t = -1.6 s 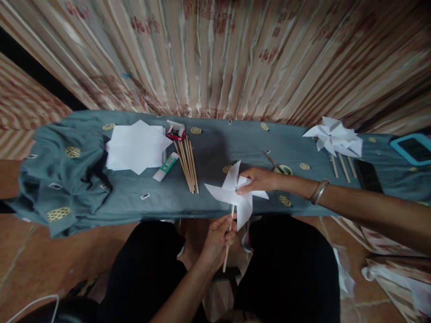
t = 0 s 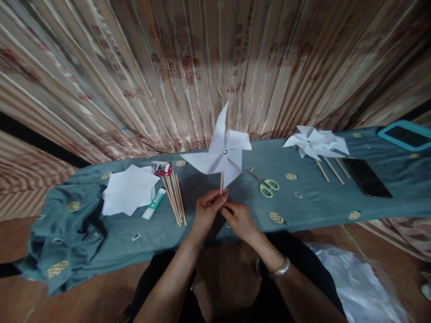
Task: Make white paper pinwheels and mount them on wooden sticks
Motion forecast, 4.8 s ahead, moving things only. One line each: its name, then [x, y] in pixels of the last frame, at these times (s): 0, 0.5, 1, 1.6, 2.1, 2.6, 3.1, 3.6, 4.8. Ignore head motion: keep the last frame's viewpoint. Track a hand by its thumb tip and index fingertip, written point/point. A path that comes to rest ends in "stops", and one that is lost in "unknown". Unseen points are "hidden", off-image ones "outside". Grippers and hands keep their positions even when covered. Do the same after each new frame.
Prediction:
white paper pinwheel on a wooden stick: [224, 153] [222, 150] [237, 160] [237, 161] [236, 161] [236, 160] [234, 159] [244, 164] [242, 167]
left hand: [228, 197]/[226, 191] [221, 197]/[220, 191] [226, 202]/[225, 196] [227, 201]/[226, 197] [228, 203]/[227, 198] [227, 203]/[227, 197] [227, 203]/[227, 197] [230, 206]/[231, 201] [225, 204]/[228, 200]
right hand: [220, 207]/[214, 211] [219, 204]/[218, 208] [252, 180]/[259, 160] [240, 187]/[236, 191] [241, 185]/[240, 182] [245, 184]/[246, 183] [250, 187]/[247, 193] [258, 177]/[257, 171] [261, 183]/[256, 180]

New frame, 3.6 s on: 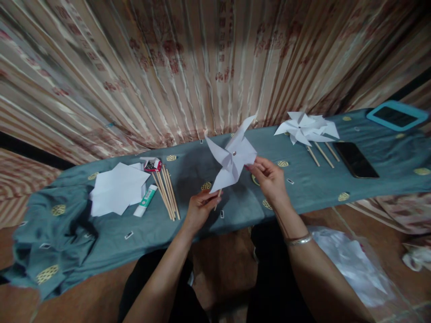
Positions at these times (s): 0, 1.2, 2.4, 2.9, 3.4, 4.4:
right hand: [247, 166]/[246, 161] [250, 172]/[246, 169] [254, 179]/[248, 175] [253, 175]/[248, 171] [223, 194]/[219, 202] [231, 188]/[231, 194]

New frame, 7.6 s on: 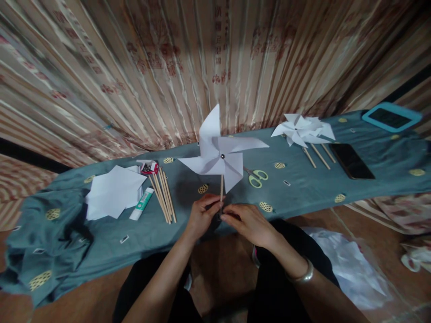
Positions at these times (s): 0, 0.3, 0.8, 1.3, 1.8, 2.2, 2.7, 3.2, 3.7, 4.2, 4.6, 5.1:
white paper pinwheel on a wooden stick: [222, 157] [222, 148] [231, 145] [250, 136] [290, 129] [289, 128] [290, 130] [288, 134] stops
left hand: [223, 202]/[226, 197] [230, 198]/[232, 193] [241, 196]/[241, 191] [252, 198]/[249, 187] [244, 206]/[242, 195] [243, 206]/[244, 196] [241, 206]/[243, 196] [233, 204]/[235, 196] [180, 191]/[184, 189] [127, 208]/[121, 202] [129, 207]/[122, 201] [112, 207]/[117, 205]
right hand: [222, 216]/[222, 219] [229, 206]/[228, 209] [237, 203]/[235, 202] [260, 194]/[258, 195] [304, 167]/[302, 169] [305, 163]/[304, 164] [307, 163]/[307, 164] [276, 166]/[274, 166] [191, 196]/[186, 195] [190, 199]/[185, 199] stops

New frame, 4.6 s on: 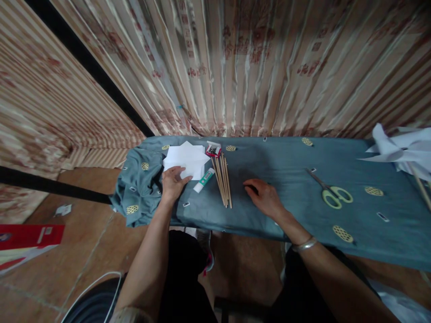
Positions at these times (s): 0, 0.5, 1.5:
square white paper sheet: [185, 159] [182, 159] [277, 196]
left hand: [190, 177]/[185, 170] [181, 172]/[183, 172] [269, 222]/[272, 220]
right hand: [247, 187]/[242, 186] [247, 187]/[241, 186] [291, 184]/[288, 176]

